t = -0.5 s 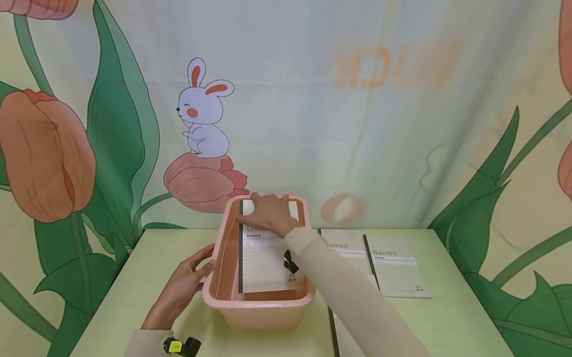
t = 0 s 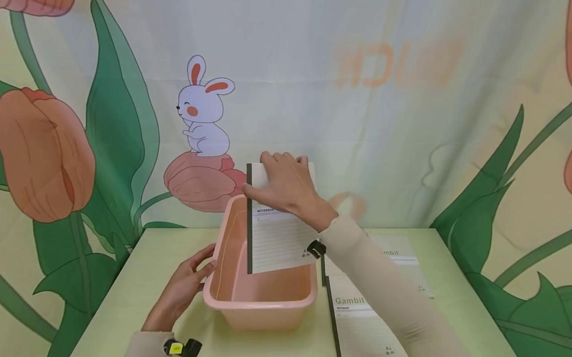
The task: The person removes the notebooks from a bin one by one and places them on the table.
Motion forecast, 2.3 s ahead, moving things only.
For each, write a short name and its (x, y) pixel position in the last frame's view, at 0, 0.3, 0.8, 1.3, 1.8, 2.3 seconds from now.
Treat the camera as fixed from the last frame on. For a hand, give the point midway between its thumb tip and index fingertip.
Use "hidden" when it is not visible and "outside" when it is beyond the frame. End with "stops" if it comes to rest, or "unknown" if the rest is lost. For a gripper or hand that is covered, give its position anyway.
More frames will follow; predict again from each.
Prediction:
white notebook with black spine: (282, 219) (325, 223) (401, 280) (427, 309) (416, 313) (417, 315)
right hand: (254, 182) (295, 189) (359, 237) (379, 261) (368, 265) unknown

